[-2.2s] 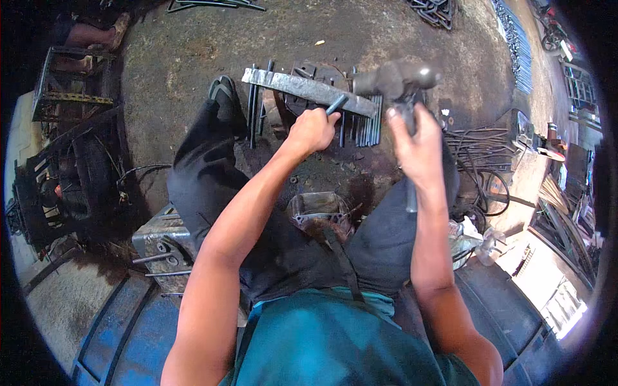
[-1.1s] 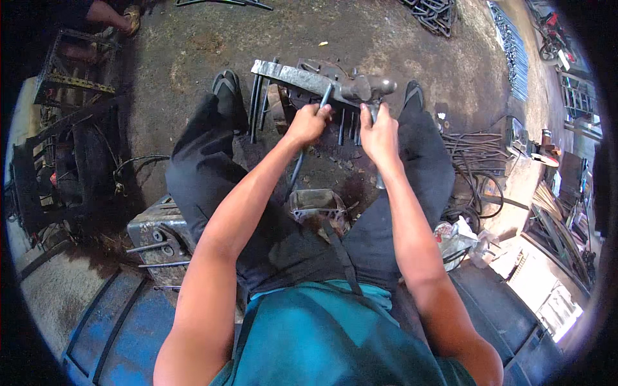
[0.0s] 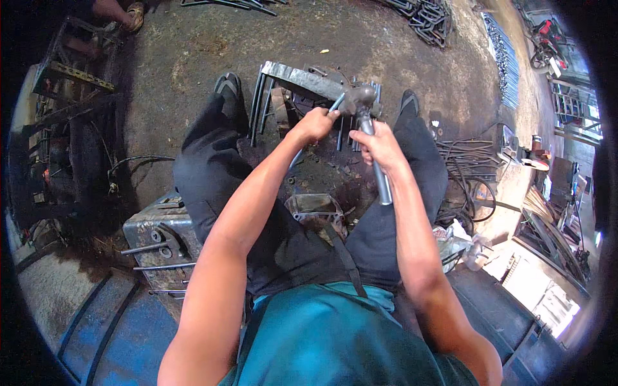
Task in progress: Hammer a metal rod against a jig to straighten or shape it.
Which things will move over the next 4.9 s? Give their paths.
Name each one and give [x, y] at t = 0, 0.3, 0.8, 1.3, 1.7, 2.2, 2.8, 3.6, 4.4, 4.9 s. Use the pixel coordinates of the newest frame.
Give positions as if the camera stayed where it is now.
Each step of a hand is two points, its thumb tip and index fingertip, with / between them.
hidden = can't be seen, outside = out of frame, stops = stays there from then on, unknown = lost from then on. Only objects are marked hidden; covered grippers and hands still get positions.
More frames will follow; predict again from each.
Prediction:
ball-peen hammer with steel handle: [368, 127] [425, 90] [370, 123] [395, 115] [458, 94] [383, 133] [482, 80] [395, 121] [385, 129] [427, 93]
straight steel rod: [316, 132] [324, 130] [321, 130] [317, 126] [318, 127] [316, 125] [319, 123] [318, 126] [300, 130] [317, 125]
left hand: [338, 110]/[330, 125] [341, 132]/[334, 129] [334, 129]/[328, 127] [332, 126]/[325, 124] [330, 125]/[325, 124] [336, 120]/[321, 124] [342, 116]/[329, 120] [340, 120]/[326, 124] [331, 116]/[319, 120] [340, 115]/[330, 120]
right hand: [351, 133]/[362, 136] [398, 103]/[410, 109] [357, 130]/[366, 133] [375, 117]/[389, 125] [418, 94]/[422, 105] [369, 130]/[375, 143] [440, 74]/[442, 78] [379, 123]/[389, 129] [374, 136]/[378, 131] [404, 98]/[410, 99]

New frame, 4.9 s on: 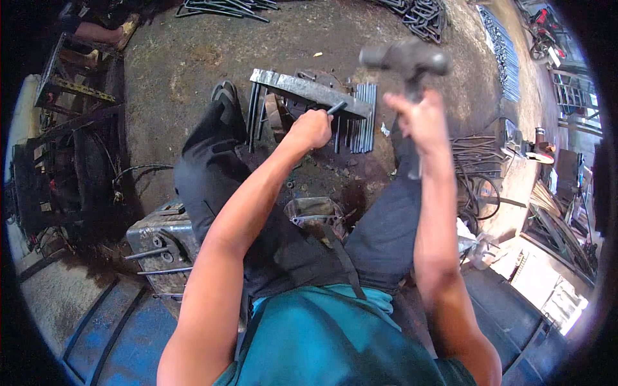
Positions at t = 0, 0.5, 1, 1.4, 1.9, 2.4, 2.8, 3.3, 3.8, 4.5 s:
ball-peen hammer with steel handle: [412, 89] [373, 117] [380, 118] [470, 46] [378, 134] [414, 83] [368, 110] [362, 118] [366, 109] [374, 124]
straight steel rod: [309, 129] [309, 128] [310, 128] [314, 131] [307, 127] [315, 130] [315, 131] [299, 139] [299, 150] [295, 134]
left hand: [331, 117]/[322, 123] [332, 117]/[325, 122] [332, 116]/[322, 123] [334, 118]/[323, 125] [325, 115]/[316, 119] [335, 121]/[325, 125] [335, 122]/[325, 126] [320, 102]/[314, 119] [307, 123]/[312, 142] [310, 124]/[293, 139]
right hand: [388, 96]/[396, 97] [360, 121]/[369, 120] [365, 122]/[372, 124] [417, 36]/[429, 52] [370, 136]/[375, 144] [388, 88]/[400, 99] [361, 119]/[369, 120] [359, 127]/[362, 125] [358, 114]/[357, 114] [360, 133]/[372, 141]

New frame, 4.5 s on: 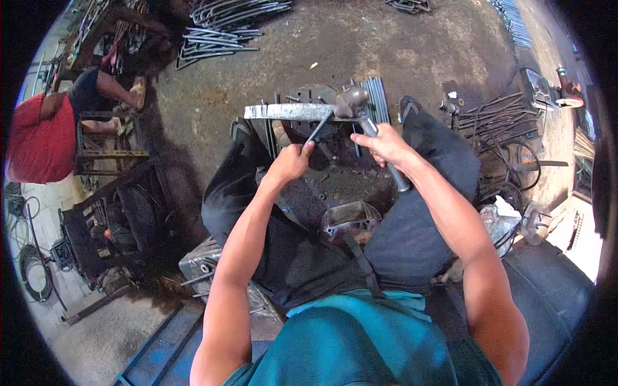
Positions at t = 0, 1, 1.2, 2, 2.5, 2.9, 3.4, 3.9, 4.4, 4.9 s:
ball-peen hammer with steel handle: [367, 125] [363, 130] [359, 132] [367, 118] [370, 122] [428, 128] [354, 123] [472, 98] [374, 128] [421, 51]
left hand: [311, 142]/[302, 158] [317, 140]/[304, 162] [314, 138]/[302, 161] [308, 149]/[302, 148] [305, 154]/[302, 149] [304, 156]/[303, 149] [304, 155]/[303, 149] [306, 153]/[305, 146] [308, 150]/[305, 144] [305, 153]/[304, 149]
right hand: [355, 139]/[370, 144] [356, 149]/[367, 153] [356, 151]/[368, 149] [362, 140]/[373, 140] [360, 146]/[372, 147] [372, 124]/[385, 130] [352, 142]/[363, 139] [402, 87]/[419, 88] [367, 148]/[378, 150] [362, 81]/[376, 86]

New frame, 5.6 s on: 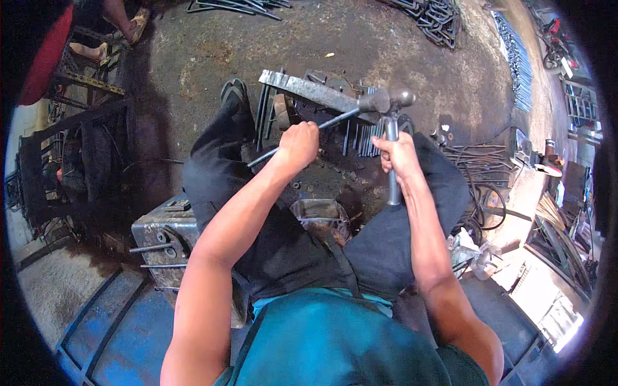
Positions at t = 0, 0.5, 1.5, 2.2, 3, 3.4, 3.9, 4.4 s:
ball-peen hammer with steel handle: [390, 125] [481, 126] [505, 133] [384, 127] [373, 132] stops
straight steel rod: [303, 137] [305, 137] [302, 138] [291, 141] [287, 130] [314, 154] [314, 154] [302, 172]
left hand: [310, 137]/[307, 133] [309, 140]/[306, 135] [313, 136]/[307, 134] [302, 143]/[294, 141] [300, 126]/[294, 123] [300, 122]/[294, 123] [304, 153]/[299, 157] [303, 165]/[305, 170]
right hand: [375, 138]/[386, 143] [418, 120]/[432, 128] [437, 120]/[452, 128] [373, 147]/[380, 140] [360, 149]/[368, 146] [360, 153]/[369, 149] [355, 144]/[368, 145] [353, 145]/[366, 145]

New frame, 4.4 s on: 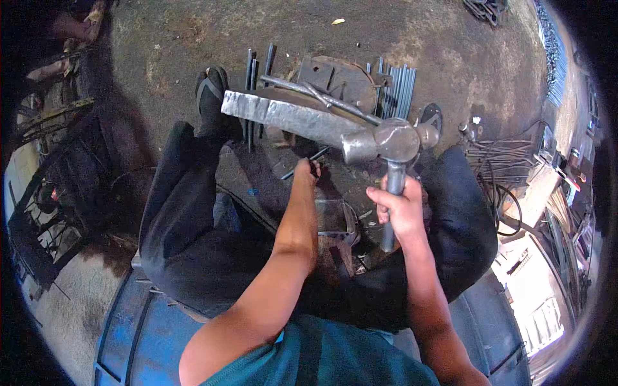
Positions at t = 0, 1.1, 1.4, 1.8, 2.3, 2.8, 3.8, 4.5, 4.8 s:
ball-peen hammer with steel handle: [395, 166] [393, 162] [408, 173] [424, 185] [402, 178] [464, 199] [396, 183] [417, 181] [465, 231]
straight steel rod: [306, 163] [259, 181] [297, 192] [310, 184] [298, 172] [302, 164] [302, 162] [304, 160] [292, 171]
left hand: [307, 155]/[310, 158] [231, 165]/[237, 167] [309, 159]/[313, 165] [330, 167]/[316, 174] [326, 163]/[301, 169] [334, 152]/[301, 171] [340, 154]/[305, 166] stops
right hand: [369, 191]/[386, 191] [381, 170]/[385, 175] [394, 187]/[394, 183] [408, 197]/[412, 196] [386, 201]/[397, 197] [423, 221]/[433, 229] [373, 200]/[387, 206] [387, 200]/[400, 206] [405, 227]/[422, 231]

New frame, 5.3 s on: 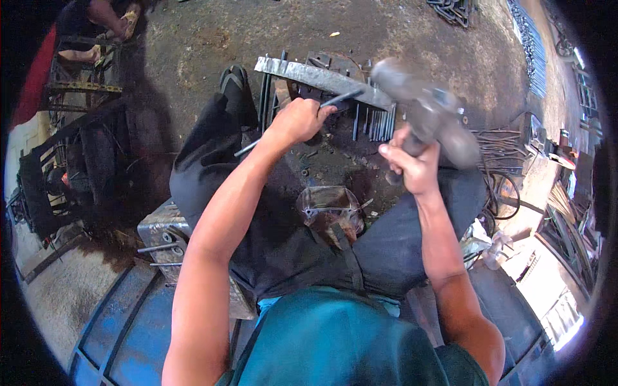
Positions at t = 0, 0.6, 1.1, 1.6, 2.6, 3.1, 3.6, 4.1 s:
ball-peen hammer with steel handle: [420, 127] [396, 123] [393, 107] [394, 102] [397, 118] [381, 115] [399, 110] [396, 121]
right hand: [383, 149]/[400, 152] [374, 148]/[385, 145] [378, 130]/[387, 131] [381, 123]/[390, 123] [380, 137]/[389, 143] [374, 139]/[380, 135] [375, 128]/[386, 129] [371, 142]/[387, 151]

